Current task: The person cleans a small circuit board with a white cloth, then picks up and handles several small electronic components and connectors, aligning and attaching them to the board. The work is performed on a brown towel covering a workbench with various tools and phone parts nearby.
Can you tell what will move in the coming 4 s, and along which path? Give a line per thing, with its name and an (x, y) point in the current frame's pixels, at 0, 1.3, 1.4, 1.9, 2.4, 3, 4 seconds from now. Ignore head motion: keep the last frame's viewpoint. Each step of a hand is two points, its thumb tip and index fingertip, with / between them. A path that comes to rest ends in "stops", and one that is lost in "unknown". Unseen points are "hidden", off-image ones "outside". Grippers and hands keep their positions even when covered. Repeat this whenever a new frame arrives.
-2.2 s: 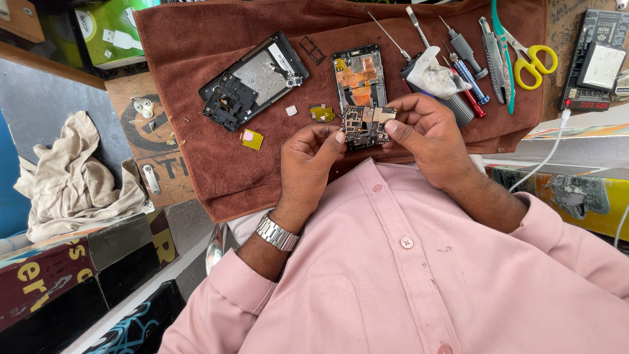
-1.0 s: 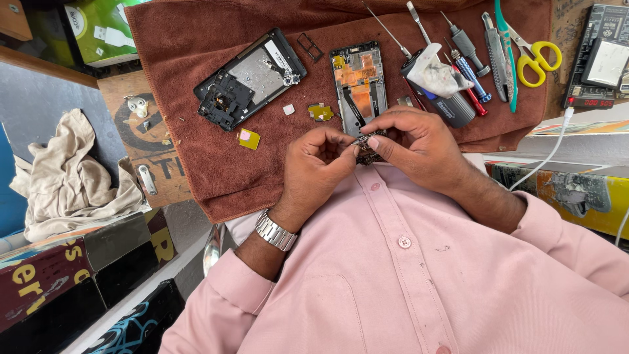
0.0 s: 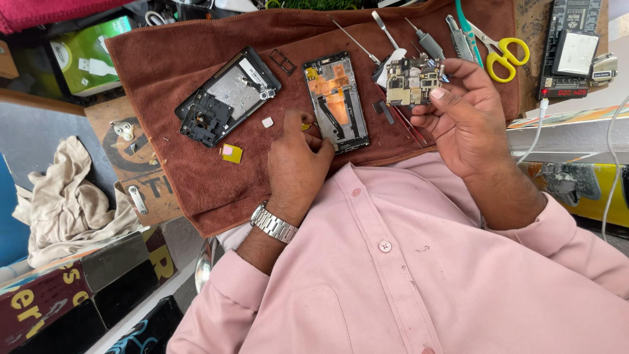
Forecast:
small phone circuit board: (414, 81) (426, 62) (419, 66) (376, 100) (245, 112) (241, 120) (289, 129)
phone display frame with copper foil: (336, 102) (211, 86) (251, 88) (341, 115) (327, 115) stops
yellow and black shield cover: (306, 126) (306, 126) (306, 126) (306, 126) (306, 126) (291, 126) (336, 121)
left hand: (328, 141)/(309, 119) (211, 123)/(202, 77) (249, 122)/(238, 81) (331, 151)/(312, 105) (260, 129)/(217, 87) (241, 136)/(213, 92) (282, 156)/(264, 100)
right hand: (439, 91)/(445, 65) (461, 77)/(470, 70) (453, 81)/(462, 73) (404, 109)/(406, 93) (311, 109)/(307, 99) (304, 129)/(307, 123) (349, 118)/(352, 119)

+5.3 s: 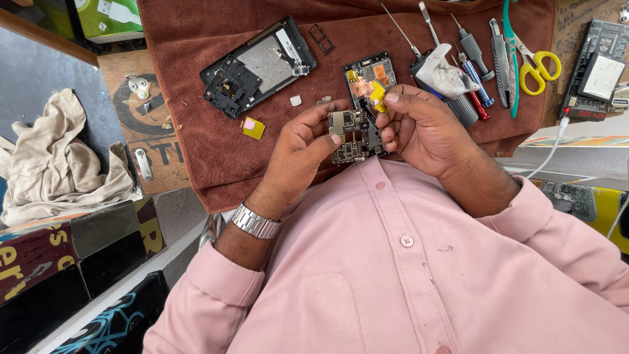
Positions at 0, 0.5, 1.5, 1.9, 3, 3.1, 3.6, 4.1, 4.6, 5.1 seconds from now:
small phone circuit board: (350, 136) (353, 137) (332, 131) (284, 106) (320, 152) (321, 152) (322, 156) (331, 164) stops
yellow and black shield cover: (377, 95) (372, 100) (369, 102) (341, 126) (340, 120) (340, 120) (340, 120) (349, 135) (354, 144) (352, 143)
small silver metal shield: (416, 101) (416, 101) (416, 101) (416, 101) (416, 101) (416, 101) (390, 116) (361, 133) (360, 141) (365, 142)
left hand: (339, 138)/(347, 104) (341, 139)/(350, 102) (317, 123)/(316, 94) (261, 95)/(265, 85) (324, 118)/(326, 129) (324, 118)/(327, 130) (327, 122)/(330, 133) (340, 131)/(340, 141) (346, 137)/(346, 151) (344, 137)/(342, 148)
right hand: (393, 96)/(389, 104) (391, 98)/(385, 101) (381, 103)/(382, 107) (352, 126)/(354, 128) (418, 109)/(425, 99) (416, 108)/(423, 101) (410, 114)/(418, 113) (374, 137)/(366, 128) (372, 145)/(364, 135) (377, 141)/(369, 135)

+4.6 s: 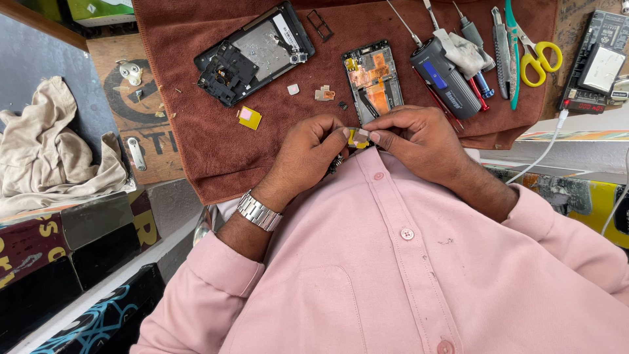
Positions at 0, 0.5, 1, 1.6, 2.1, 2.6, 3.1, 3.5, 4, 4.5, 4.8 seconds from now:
small phone circuit board: (336, 161) (335, 162) (300, 130) (357, 146) (357, 152) (355, 150) (357, 152) stops
yellow and black shield cover: (355, 139) (352, 137) (322, 120) stops
small silver metal shield: (361, 136) (365, 136) (375, 118) (376, 121) (376, 132) (370, 138) (372, 138) (372, 137) (376, 132) stops
left hand: (346, 131)/(346, 145) (345, 131)/(342, 142) (297, 114)/(301, 114) (348, 144)/(356, 113) (348, 143)/(362, 114) (355, 145)/(360, 111) (363, 143)/(363, 116) (361, 144)/(362, 118) (353, 144)/(360, 113) stops
right hand: (373, 139)/(365, 129) (378, 136)/(370, 130) (388, 124)/(379, 113) (387, 129)/(382, 118) (384, 132)/(387, 125) (382, 139)/(385, 132) (383, 141)/(383, 131) (384, 143)/(383, 133) (390, 138)/(388, 130) stops

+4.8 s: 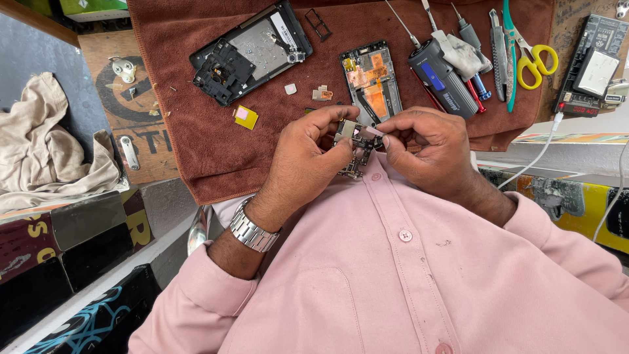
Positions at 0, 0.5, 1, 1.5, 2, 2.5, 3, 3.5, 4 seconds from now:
small phone circuit board: (357, 148) (346, 146) (306, 115) (272, 92) (292, 90) (349, 128) (357, 142) stops
yellow and black shield cover: (318, 120) (318, 120) (318, 120) (318, 120) (347, 125) (387, 115) (378, 124) (375, 124) (364, 125)
small silver metal shield: (374, 132) (383, 122) (414, 84) (412, 88) stops
left hand: (349, 142)/(357, 112) (346, 129)/(351, 113) (289, 100)/(298, 80) (250, 89)/(250, 55) (279, 103)/(271, 56) (335, 134)/(343, 94) (360, 138)/(362, 132) (358, 133)/(363, 131) (352, 142)/(356, 102)
right hand: (385, 139)/(382, 129) (393, 129)/(389, 119) (420, 96)/(422, 92) (353, 121)/(358, 109) (349, 136)/(356, 131) (391, 127)/(396, 103) (387, 131)/(387, 108) (382, 132)/(384, 107) (374, 139)/(378, 116)

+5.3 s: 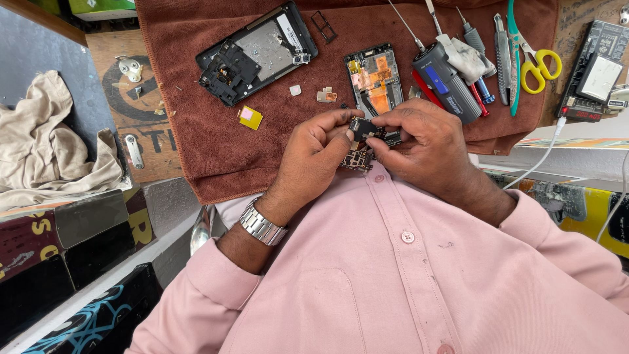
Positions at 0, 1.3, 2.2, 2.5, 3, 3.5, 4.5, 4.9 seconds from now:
small phone circuit board: (361, 145) (362, 152) (355, 154) (354, 154) (358, 144) (367, 143) (383, 142) (382, 141)
left hand: (350, 131)/(362, 117) (359, 136)/(361, 130) (354, 138)/(361, 133) (356, 137)/(363, 137) (363, 146)/(357, 132) (375, 152)/(369, 137) (386, 157)/(381, 142) (380, 152)/(376, 129)
right hand: (371, 144)/(376, 122) (376, 139)/(371, 138) (386, 131)/(368, 134) (384, 134)/(367, 136) (377, 137)/(370, 134) (385, 144)/(389, 135) (392, 150)/(398, 137) (401, 139)/(404, 131)

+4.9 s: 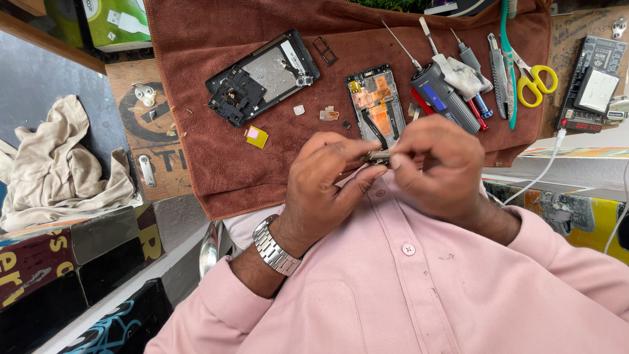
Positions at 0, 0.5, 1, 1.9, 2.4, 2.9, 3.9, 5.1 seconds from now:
small phone circuit board: (378, 157) (372, 159) (292, 106) (309, 107) (320, 119) (334, 129) (338, 132) (342, 135)
yellow and black shield cover: hidden (373, 145) (276, 101) (292, 111) (304, 123) (320, 136) (321, 138) (327, 143)
small metal shield with copper patch: (329, 114) (329, 114) (329, 114) (360, 120) (381, 123) (357, 137) stops
left hand: (376, 168)/(372, 146) (355, 151)/(360, 136) (280, 116)/(265, 102) (305, 122)/(283, 100) (325, 130)/(320, 107) (347, 143)/(336, 116) (351, 142)/(336, 116) (344, 144)/(341, 125)
right hand: (397, 154)/(400, 147) (393, 134)/(381, 131) (400, 125)/(394, 114) (340, 133)/(341, 121) (390, 123)/(385, 107) (368, 141)/(365, 126) (373, 134)/(374, 117) (374, 130)/(384, 119)

